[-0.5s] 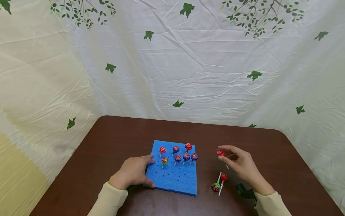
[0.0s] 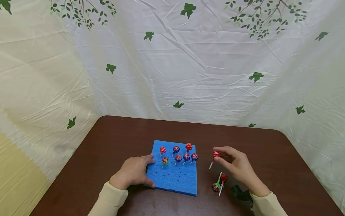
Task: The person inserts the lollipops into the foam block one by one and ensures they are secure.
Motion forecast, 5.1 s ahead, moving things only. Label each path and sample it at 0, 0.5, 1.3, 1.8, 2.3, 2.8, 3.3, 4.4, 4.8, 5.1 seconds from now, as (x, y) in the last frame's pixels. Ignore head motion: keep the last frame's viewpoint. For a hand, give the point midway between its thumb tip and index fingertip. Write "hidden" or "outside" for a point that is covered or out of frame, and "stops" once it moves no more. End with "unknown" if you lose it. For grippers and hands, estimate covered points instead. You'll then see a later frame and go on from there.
red lollipop: (216, 155) (207, 157) (182, 157) (171, 162) (171, 168) (170, 168) (170, 167) (170, 166) (169, 168) (168, 174)
right hand: (219, 154) (211, 154) (187, 156) (176, 161) (176, 166) (175, 168) (175, 166) (175, 166) (174, 168) (174, 174)

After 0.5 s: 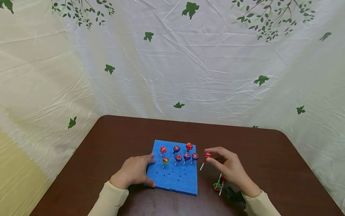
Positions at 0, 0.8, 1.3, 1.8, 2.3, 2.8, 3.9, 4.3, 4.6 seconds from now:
red lollipop: (208, 157) (183, 157) (172, 162) (171, 168) (171, 168) (170, 166) (170, 166) (169, 168) (169, 174)
right hand: (211, 155) (187, 156) (176, 161) (176, 166) (175, 167) (175, 166) (175, 166) (174, 168) (174, 174)

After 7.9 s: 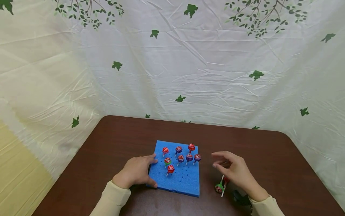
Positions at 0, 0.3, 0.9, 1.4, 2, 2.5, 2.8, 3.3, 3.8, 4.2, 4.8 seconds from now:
red lollipop: (226, 179) (226, 179) (226, 179) (224, 174) (223, 165) (213, 161) (210, 158) (199, 158) (191, 158) (183, 158) (180, 161)
right hand: (217, 159) (227, 160) (226, 170) (227, 172) (225, 164) (216, 160) (212, 158) (202, 157) (194, 157) (188, 158) (183, 161)

